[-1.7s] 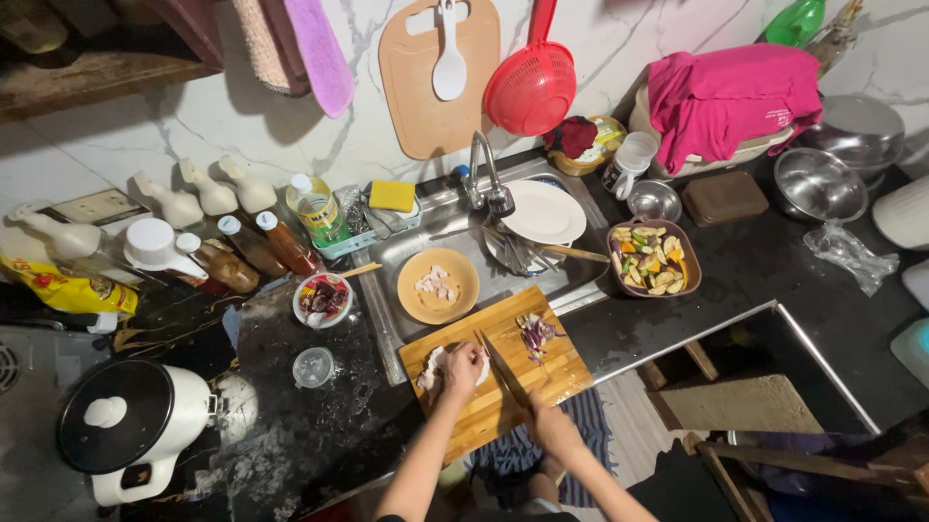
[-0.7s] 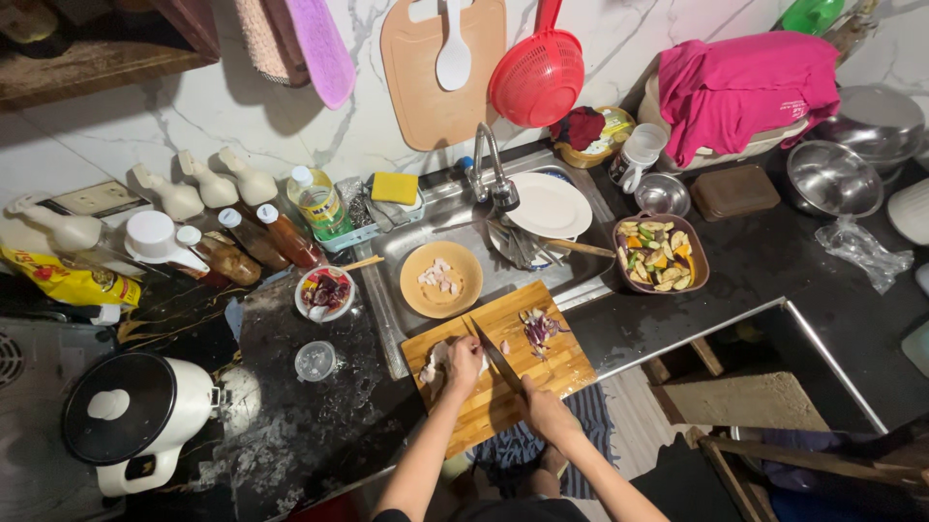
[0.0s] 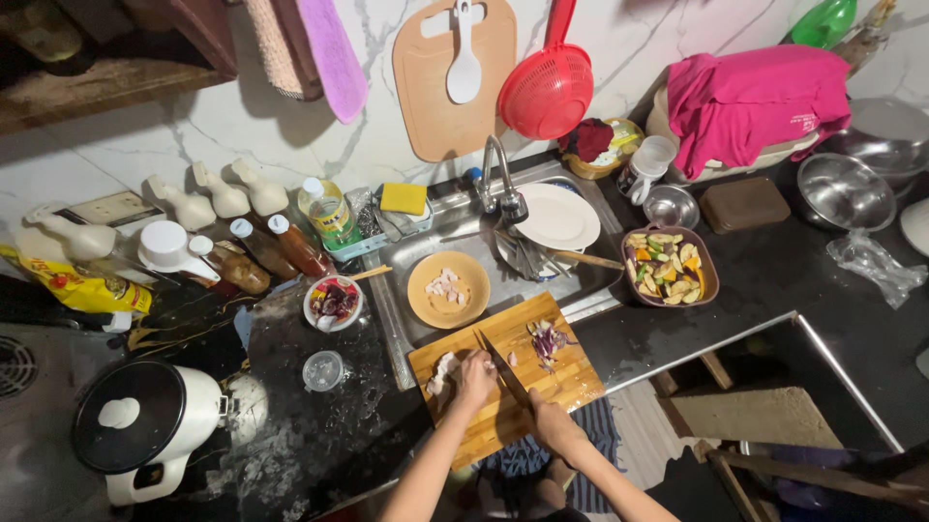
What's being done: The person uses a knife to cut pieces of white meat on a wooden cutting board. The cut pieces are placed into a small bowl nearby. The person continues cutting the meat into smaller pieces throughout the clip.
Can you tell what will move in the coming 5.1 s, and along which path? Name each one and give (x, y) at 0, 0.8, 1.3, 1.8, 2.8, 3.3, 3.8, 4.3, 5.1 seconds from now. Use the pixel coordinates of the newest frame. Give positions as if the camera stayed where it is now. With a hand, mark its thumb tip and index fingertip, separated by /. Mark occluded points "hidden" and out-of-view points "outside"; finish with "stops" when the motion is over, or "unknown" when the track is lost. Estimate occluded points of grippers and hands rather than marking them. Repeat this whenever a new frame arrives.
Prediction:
kitchen knife: (508, 376) (493, 355) (525, 365) (537, 361) (513, 377) (507, 389) (504, 383) (500, 377) (492, 369)
right hand: (526, 409)/(532, 400) (509, 389)/(515, 368) (543, 398)/(550, 389) (551, 398)/(560, 393) (530, 419)/(538, 408) (523, 428)/(533, 420) (518, 415)/(526, 403) (516, 417)/(523, 397) (503, 403)/(511, 391)

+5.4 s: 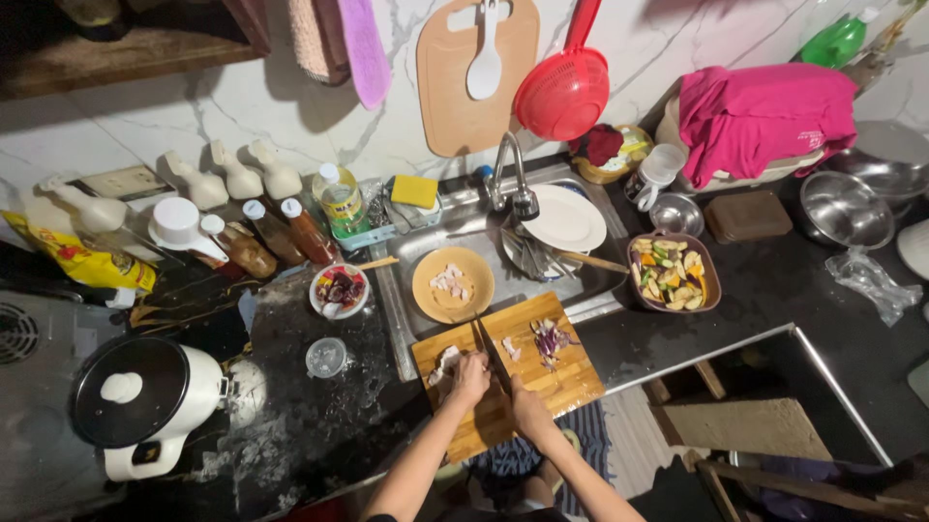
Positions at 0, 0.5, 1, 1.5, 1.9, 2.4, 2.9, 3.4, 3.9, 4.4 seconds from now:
kitchen knife: (496, 360) (490, 350) (487, 354) (483, 346) (482, 349) (492, 374) (492, 367) (489, 361) (524, 367) (520, 375)
left hand: (487, 367)/(486, 363) (487, 368)/(485, 364) (485, 365)/(486, 353) (488, 366)/(485, 350) (485, 364)/(482, 356) (483, 359)/(481, 357) (483, 364)/(479, 362) (482, 362)/(480, 360) (485, 360)/(477, 343) (481, 354)/(489, 346)
right hand: (506, 397)/(514, 388) (506, 391)/(511, 381) (509, 394)/(509, 382) (504, 390)/(506, 380) (501, 392)/(504, 383) (515, 415)/(515, 399) (513, 407)/(512, 395) (505, 396)/(509, 386) (536, 406)/(544, 396) (538, 415)/(545, 407)

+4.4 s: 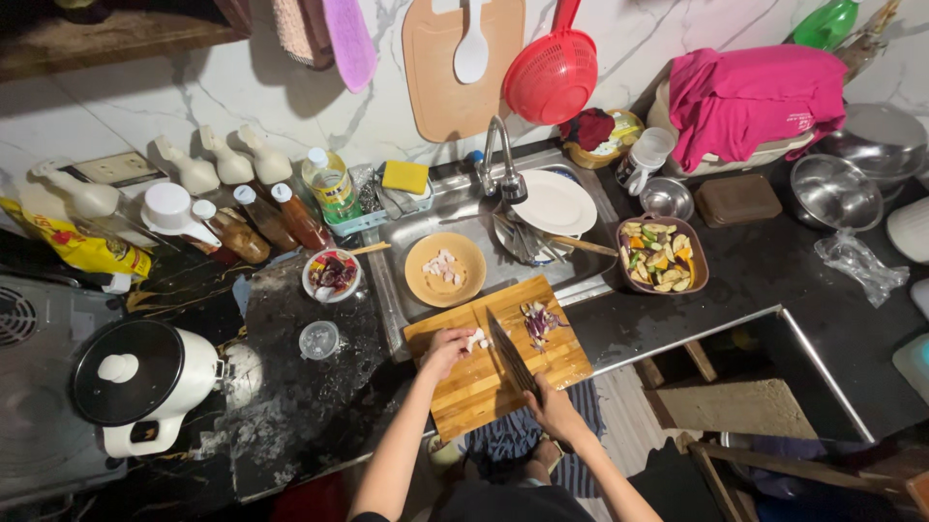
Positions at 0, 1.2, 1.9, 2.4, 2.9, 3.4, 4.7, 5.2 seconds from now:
kitchen knife: (511, 355) (523, 390) (503, 358) (484, 349) (536, 347) (509, 353) (530, 356) (524, 362)
pinkish-white meat strip pieces: (476, 339) (485, 327) (480, 335) (483, 333) (495, 328) (475, 341) (444, 269) (444, 269)
left hand: (473, 335)/(481, 327) (484, 318)/(491, 315) (479, 340)/(475, 335) (472, 346)/(473, 340) (493, 333)/(487, 319) (480, 338)/(479, 331) (468, 362)/(469, 361) (480, 345)/(486, 339)
right hand: (528, 394)/(535, 386) (547, 421)/(552, 409) (523, 394)/(530, 382) (504, 381)/(506, 373) (547, 385)/(552, 380) (529, 382)/(534, 375) (545, 392)/(554, 384) (539, 398)/(548, 390)

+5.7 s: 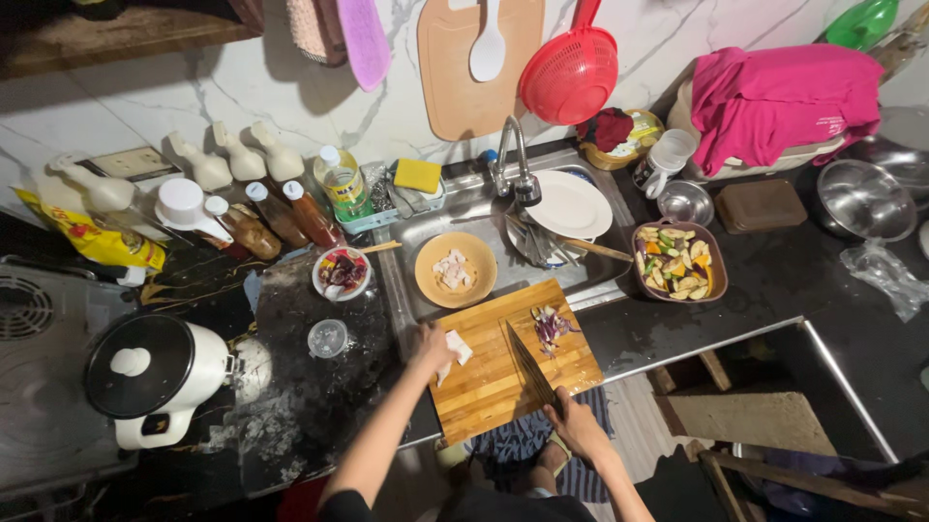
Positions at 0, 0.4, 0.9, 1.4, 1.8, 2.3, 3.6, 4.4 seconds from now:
kitchen knife: (533, 368) (531, 370) (550, 364) (510, 354) (503, 347) (500, 341) (486, 322) (498, 348)
slab of white meat: (454, 351) (460, 349) (495, 336) (487, 336) (486, 337) (485, 339) stops
left hand: (456, 353)/(438, 323) (460, 337)/(454, 339) (489, 326)/(487, 329) (489, 340)/(490, 328) (486, 340)/(489, 329) (486, 339)/(490, 333) (484, 338)/(486, 334) (481, 345)/(487, 338)
right hand: (547, 405)/(556, 396) (544, 405)/(554, 396) (559, 402)/(569, 395) (522, 394)/(531, 387) (518, 388)/(526, 379) (512, 371)/(515, 360) (500, 357)/(504, 349) (512, 378)/(519, 368)

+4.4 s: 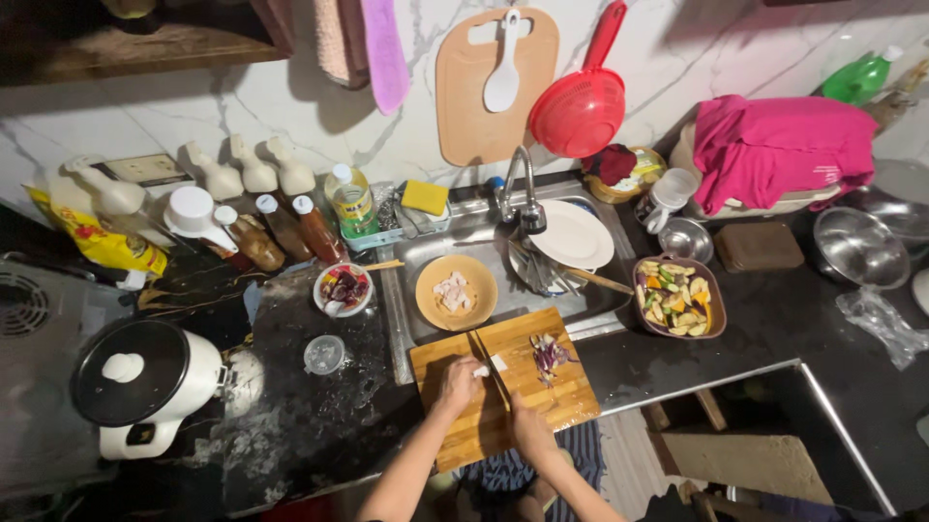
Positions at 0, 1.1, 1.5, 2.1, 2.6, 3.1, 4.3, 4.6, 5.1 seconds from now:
kitchen knife: (495, 374) (497, 376) (498, 376) (511, 371) (538, 375) (521, 379) (512, 382) (507, 364) (510, 373)
slab of white meat: (480, 371) (479, 368) (474, 367) (454, 367) (443, 364) stops
left hand: (478, 371)/(484, 364) (476, 367)/(482, 361) (475, 371)/(479, 362) (457, 362)/(458, 359) (493, 363)/(496, 359) (504, 375)/(502, 371) stops
right hand: (508, 406)/(515, 395) (515, 414)/(521, 403) (520, 418)/(522, 404) (521, 405)/(529, 394) (544, 414)/(553, 405) (530, 423)/(539, 416) (527, 425)/(532, 417) (519, 408)/(524, 404) (523, 413)/(527, 403)

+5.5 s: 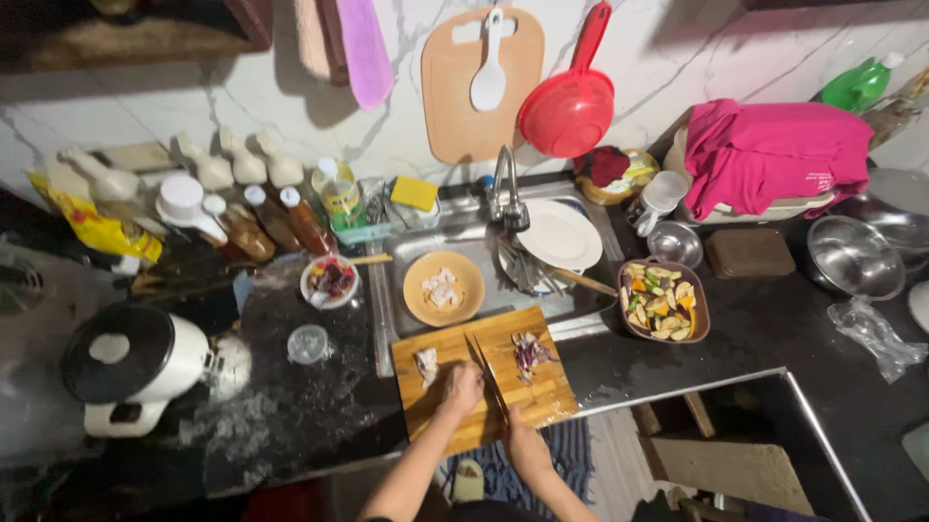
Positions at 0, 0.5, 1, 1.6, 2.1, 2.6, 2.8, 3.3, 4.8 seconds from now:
right hand: (505, 421)/(511, 412) (503, 418)/(511, 403) (514, 426)/(521, 417) (506, 411)/(515, 405) (505, 425)/(514, 417) (503, 425)/(510, 417) (495, 410)/(502, 406) (500, 424)/(506, 413) (495, 414)/(502, 396)

